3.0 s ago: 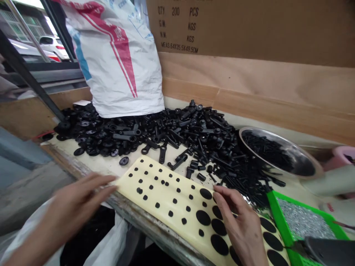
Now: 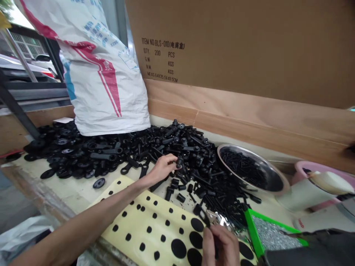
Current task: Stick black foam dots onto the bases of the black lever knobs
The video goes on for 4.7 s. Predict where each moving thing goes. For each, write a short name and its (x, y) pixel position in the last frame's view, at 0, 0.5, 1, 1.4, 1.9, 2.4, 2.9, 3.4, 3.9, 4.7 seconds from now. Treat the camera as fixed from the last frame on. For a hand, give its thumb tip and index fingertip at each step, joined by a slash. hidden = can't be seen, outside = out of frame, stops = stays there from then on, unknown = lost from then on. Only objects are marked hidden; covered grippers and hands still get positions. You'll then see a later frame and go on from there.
black lever knob: (176, 163) (166, 208) (166, 212) (169, 215) (169, 215) (170, 215) (170, 215) (170, 216) (169, 215) (170, 218)
black foam dot: hidden hidden (184, 227) (179, 231) (179, 232) (179, 232) (179, 233) (179, 233) stops
left hand: (183, 168)/(184, 170) (173, 214)/(175, 204) (167, 219)/(175, 216) (171, 219)/(178, 216) (172, 220)/(179, 218) (171, 220)/(178, 216) (171, 219)/(179, 217) (171, 220)/(179, 218) (171, 219)/(178, 217) (171, 224)/(177, 219)

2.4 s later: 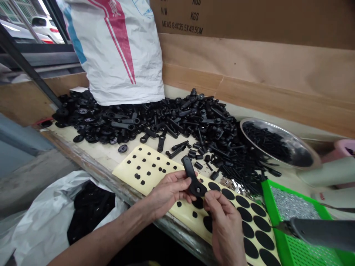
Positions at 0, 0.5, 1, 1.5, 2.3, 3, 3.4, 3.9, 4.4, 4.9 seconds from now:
black lever knob: (191, 176) (192, 176) (192, 177) (191, 176) (191, 178) (187, 186) (181, 181) (173, 189) hidden hidden
black foam dot: (199, 190) (198, 190) (198, 190) (198, 190) (198, 191) (198, 198) (191, 198) (180, 203) hidden hidden
left hand: (194, 179)/(199, 177) (194, 178)/(200, 178) (194, 179)/(200, 179) (193, 179)/(199, 178) (194, 182)/(198, 179) (193, 197)/(195, 184) (187, 194)/(189, 182) (179, 197)/(182, 193) unknown
right hand: (207, 193)/(205, 200) (206, 193)/(205, 200) (205, 193)/(205, 198) (205, 192)/(204, 198) (204, 192)/(203, 200) (202, 198)/(203, 198) (202, 198)/(198, 194) (194, 224)/(186, 201) (207, 205)/(205, 200) (207, 204)/(206, 199)

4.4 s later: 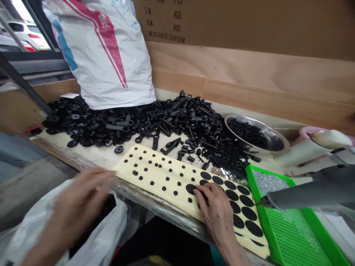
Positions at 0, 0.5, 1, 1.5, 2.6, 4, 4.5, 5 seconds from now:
black foam dot: (191, 189) (191, 189) (192, 191) (206, 183) (192, 177) hidden hidden hidden
right hand: (200, 190)/(198, 188) (200, 190)/(199, 186) (196, 197)/(195, 199) (210, 190)/(209, 195) (199, 182)/(199, 189) unknown

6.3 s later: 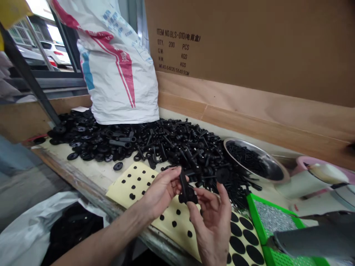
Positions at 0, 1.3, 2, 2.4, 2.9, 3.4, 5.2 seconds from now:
black foam dot: (223, 176) (198, 199) (189, 196) (188, 196) (187, 195) (187, 196) hidden
left hand: (182, 169)/(183, 174) (185, 185)/(186, 185) (188, 185)/(190, 186) (186, 186)/(189, 185) (184, 186)/(188, 184) (184, 198)/(183, 187) unknown
right hand: (194, 201)/(219, 184) (208, 205)/(207, 213) (198, 201)/(199, 211) (197, 201)/(198, 211) (195, 200)/(195, 209) (192, 199)/(191, 207) (212, 218)/(208, 214)

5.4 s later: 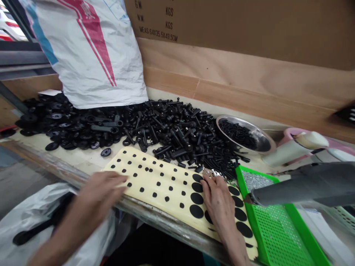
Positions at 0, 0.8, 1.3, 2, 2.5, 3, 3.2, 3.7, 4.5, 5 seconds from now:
black lever knob: hidden hidden hidden hidden hidden hidden (174, 150) (169, 170) (164, 170) (165, 170)
black foam dot: (197, 177) (196, 177) (198, 178) (194, 175) (189, 177) (198, 178) (208, 177) (194, 179) (170, 182) (172, 183)
left hand: (143, 190)/(150, 182) (197, 188)/(196, 183) (190, 184)/(190, 181) (186, 176)/(188, 179) (183, 173)/(185, 177) (176, 154)/(178, 154) (168, 152)/(170, 155) (163, 170)/(168, 169) (167, 169)/(171, 169) (168, 170)/(172, 171)
right hand: (205, 181)/(202, 179) (203, 180)/(201, 183) (204, 181)/(203, 185) (208, 176)/(210, 166) (198, 182)/(197, 186) (209, 188)/(210, 190) (214, 185)/(216, 183) (176, 182)/(198, 165) (180, 182)/(182, 190) (181, 184)/(182, 189)

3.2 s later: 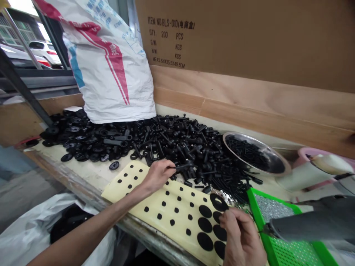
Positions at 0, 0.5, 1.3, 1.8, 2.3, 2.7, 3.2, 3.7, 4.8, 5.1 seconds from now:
black lever knob: (182, 168) (177, 189) (172, 189) (173, 190) (172, 190) (173, 189) stops
black foam dot: (219, 202) (203, 202) (178, 203) (179, 204) (178, 204) (180, 203) (180, 202) (178, 201) stops
left hand: (175, 169)/(177, 172) (171, 189)/(176, 188) (175, 188)/(179, 188) (176, 190)/(180, 191) (175, 190)/(179, 191) (176, 189)/(178, 191) (177, 188)/(178, 189) (175, 186)/(176, 189) (176, 188)/(179, 185) (178, 195)/(177, 188)
right hand: (225, 211)/(227, 209) (184, 204)/(206, 186) (188, 204)/(190, 213) (189, 206)/(190, 212) (189, 204)/(191, 215) (191, 204)/(192, 216) (190, 203)/(191, 214) (188, 202)/(189, 214) (187, 202)/(189, 213) (187, 202)/(187, 210)

